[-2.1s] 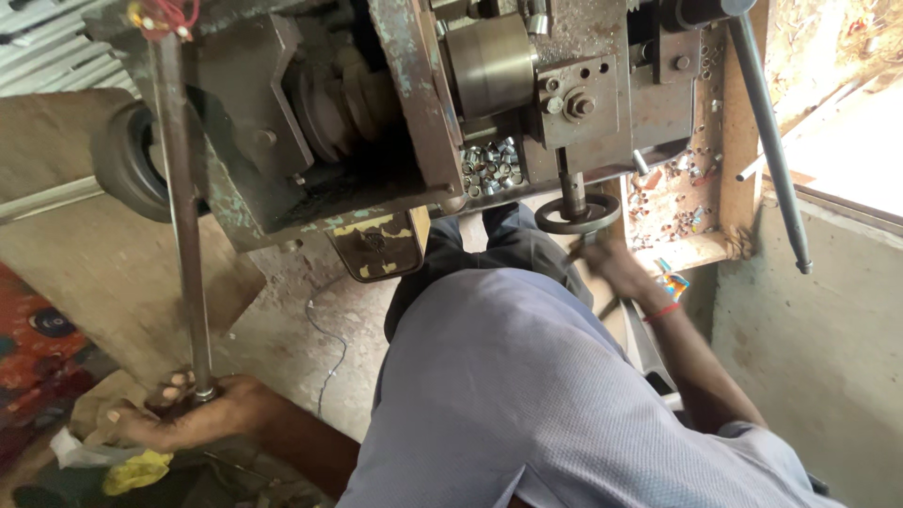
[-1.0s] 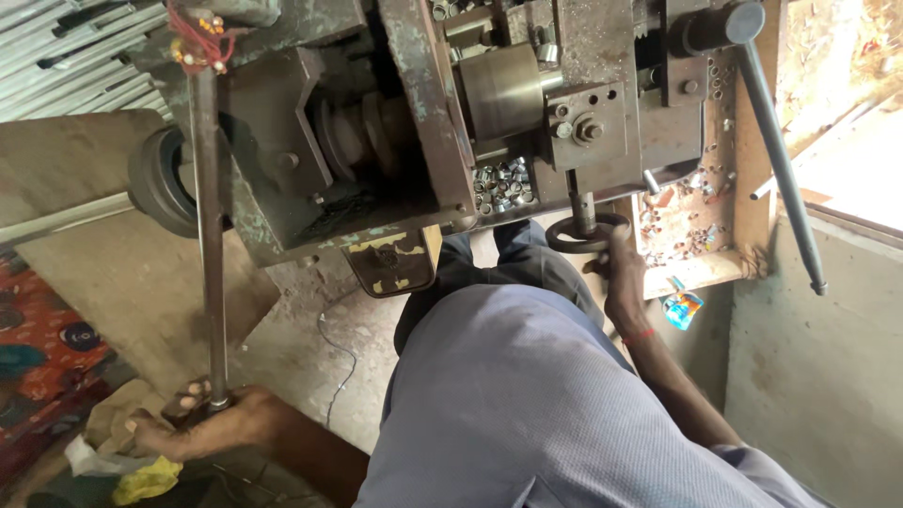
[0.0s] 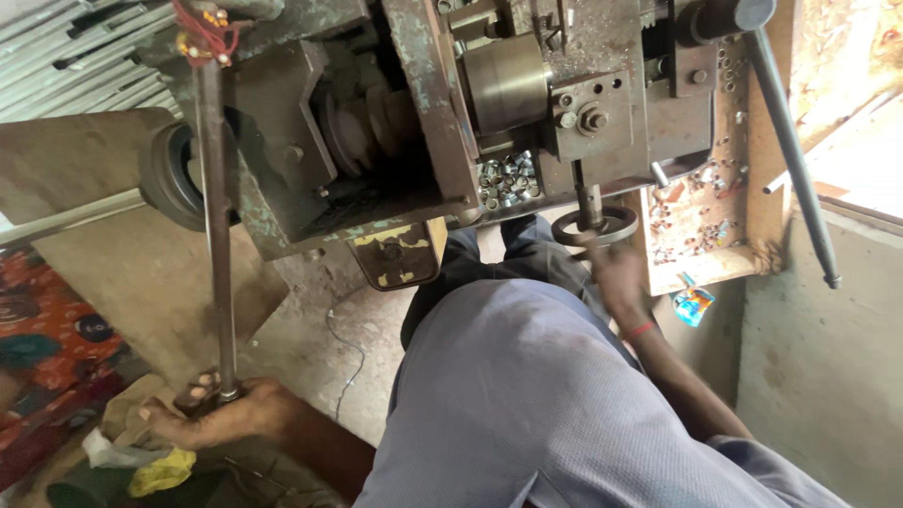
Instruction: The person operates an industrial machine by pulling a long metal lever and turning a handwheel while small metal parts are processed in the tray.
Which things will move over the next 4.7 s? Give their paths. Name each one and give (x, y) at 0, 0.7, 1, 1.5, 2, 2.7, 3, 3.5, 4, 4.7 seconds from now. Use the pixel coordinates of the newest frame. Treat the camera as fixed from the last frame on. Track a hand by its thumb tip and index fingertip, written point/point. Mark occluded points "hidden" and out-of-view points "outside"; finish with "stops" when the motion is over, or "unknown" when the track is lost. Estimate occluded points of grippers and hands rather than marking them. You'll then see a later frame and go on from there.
left hand: (160, 430)/(137, 404) (226, 389)/(177, 414) (141, 419)/(140, 400) (140, 417)/(139, 395) (150, 417)/(153, 392) (148, 416)/(150, 395) (196, 413)/(148, 410) (176, 394)/(134, 404) (155, 426)/(142, 399) (148, 421)/(144, 394)
right hand: (579, 229)/(581, 247) (575, 225)/(577, 211) (566, 245)/(569, 224) (622, 221)/(592, 233) (665, 199)/(623, 232) (607, 226)/(605, 226) (557, 240)/(553, 237) (596, 240)/(584, 223) (651, 220)/(613, 221) (659, 207)/(616, 233)

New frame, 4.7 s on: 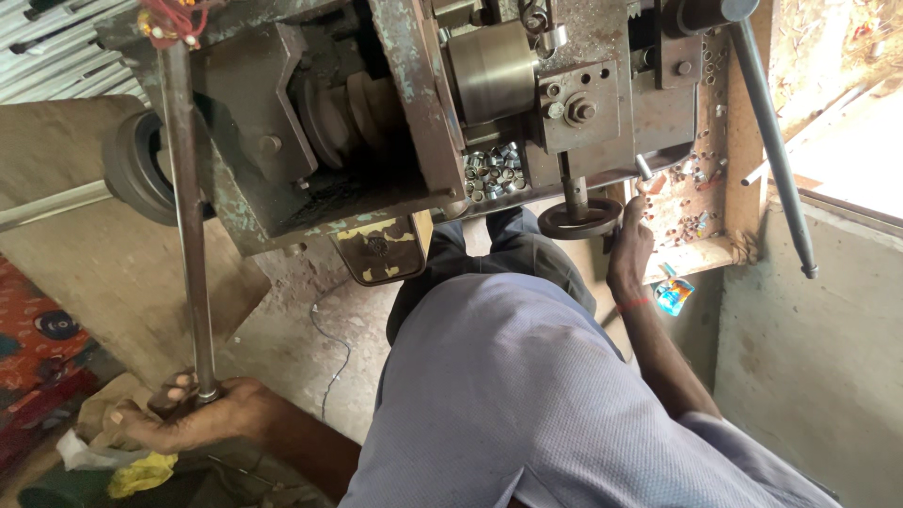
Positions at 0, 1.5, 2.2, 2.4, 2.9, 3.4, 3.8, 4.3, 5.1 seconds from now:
left hand: (122, 424)/(118, 396) (124, 427)/(122, 398) (121, 422)/(120, 397) (129, 429)/(116, 400) (125, 420)/(121, 393) (210, 379)/(151, 415) (157, 397)/(111, 404) (141, 429)/(114, 404) (146, 422)/(111, 404)
right hand: (644, 199)/(601, 224) (550, 240)/(543, 249) (652, 197)/(603, 212) (650, 188)/(607, 224) (559, 217)/(553, 210) (570, 215)/(573, 192) (582, 231)/(573, 233) (629, 214)/(598, 214) (642, 194)/(610, 230)

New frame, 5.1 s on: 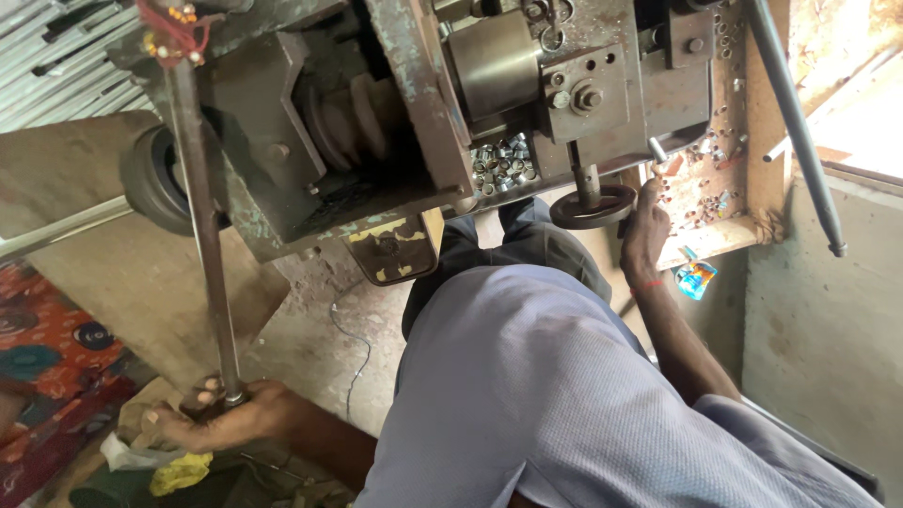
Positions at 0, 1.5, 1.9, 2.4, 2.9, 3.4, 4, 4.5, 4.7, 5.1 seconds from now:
left hand: (180, 424)/(146, 409) (200, 392)/(156, 408) (162, 427)/(161, 405) (208, 404)/(170, 403) (171, 429)/(150, 409) (207, 395)/(166, 418) (164, 426)/(156, 405) (170, 429)/(156, 404) (168, 427)/(156, 402) (159, 423)/(157, 401)
right hand: (657, 177)/(625, 216) (565, 224)/(564, 227) (660, 183)/(613, 189) (660, 178)/(623, 200) (606, 209)/(602, 216) (575, 212)/(576, 202) (570, 222)/(566, 236) (660, 182)/(619, 214) (667, 175)/(636, 221) (545, 214)/(552, 215)

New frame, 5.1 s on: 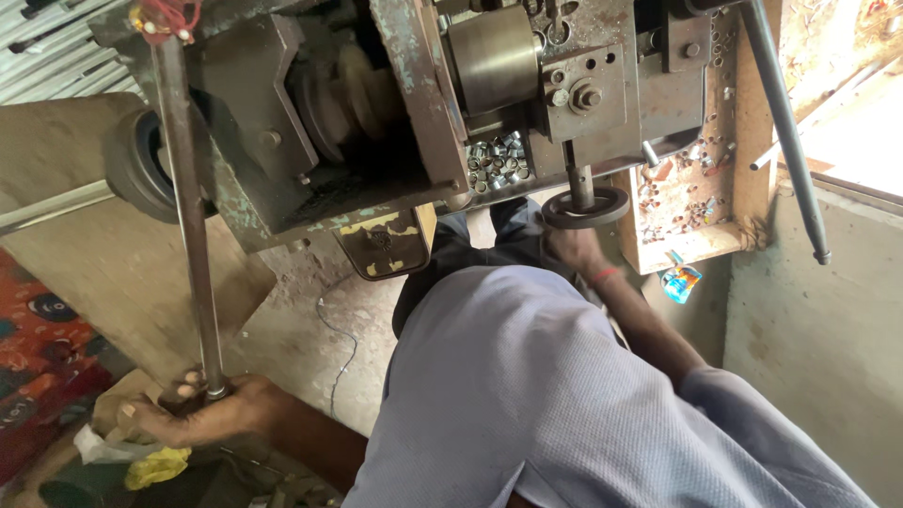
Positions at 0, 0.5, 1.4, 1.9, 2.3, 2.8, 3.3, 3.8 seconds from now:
left hand: (136, 416)/(134, 393) (209, 375)/(158, 411) (138, 419)/(136, 394) (161, 420)/(136, 397) (145, 421)/(136, 398) (200, 389)/(148, 401) (144, 428)/(122, 401) (142, 423)/(125, 398)
right hand: (537, 214)/(544, 215) (554, 215)/(557, 204) (626, 203)/(595, 216) (652, 181)/(608, 211) (569, 211)/(568, 217) (558, 237)/(556, 241) (565, 226)/(566, 210) (608, 207)/(589, 222)

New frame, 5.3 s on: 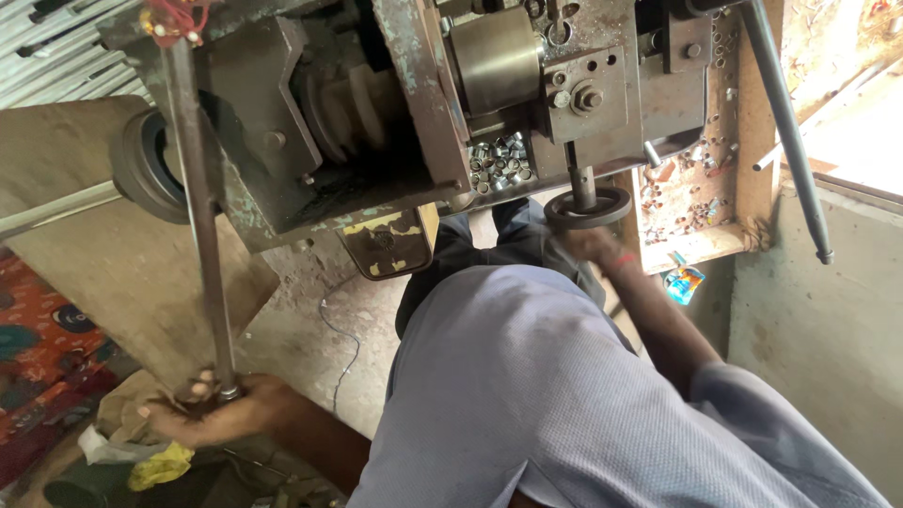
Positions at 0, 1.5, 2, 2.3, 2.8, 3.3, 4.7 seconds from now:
left hand: (206, 375)/(157, 411) (181, 404)/(144, 398) (188, 383)/(150, 402) (170, 404)/(127, 405) (173, 388)/(129, 406) (151, 420)/(122, 401) (185, 392)/(143, 399)
right hand: (556, 229)/(553, 228) (660, 181)/(607, 204) (539, 215)/(543, 216) (591, 225)/(577, 231) (548, 224)/(548, 213) (561, 222)/(564, 225) (607, 215)/(593, 226)

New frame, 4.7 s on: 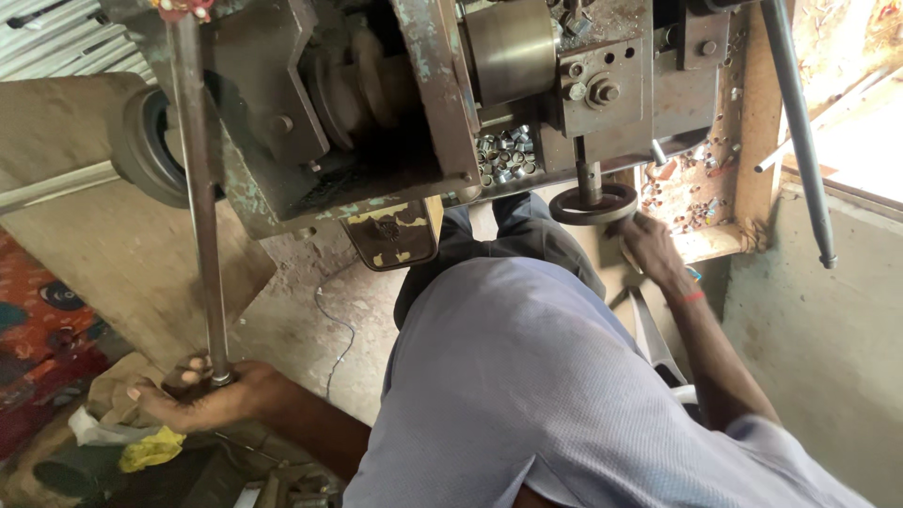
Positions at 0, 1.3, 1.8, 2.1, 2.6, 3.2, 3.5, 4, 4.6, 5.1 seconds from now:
left hand: (181, 377)/(138, 383) (192, 375)/(137, 387) (177, 386)/(138, 382) (175, 383)/(138, 383) (186, 375)/(144, 382) (193, 366)/(145, 385) (196, 370)/(145, 382) (188, 369)/(140, 387) (196, 368)/(148, 393) (204, 366)/(157, 394)
right hand: (610, 212)/(595, 222) (658, 188)/(611, 198) (670, 178)/(614, 194) (557, 210)/(557, 218) (558, 230)/(558, 230) (599, 212)/(596, 190) (581, 212)/(570, 230) (664, 186)/(611, 202) (549, 215)/(552, 205) (571, 224)/(562, 219)

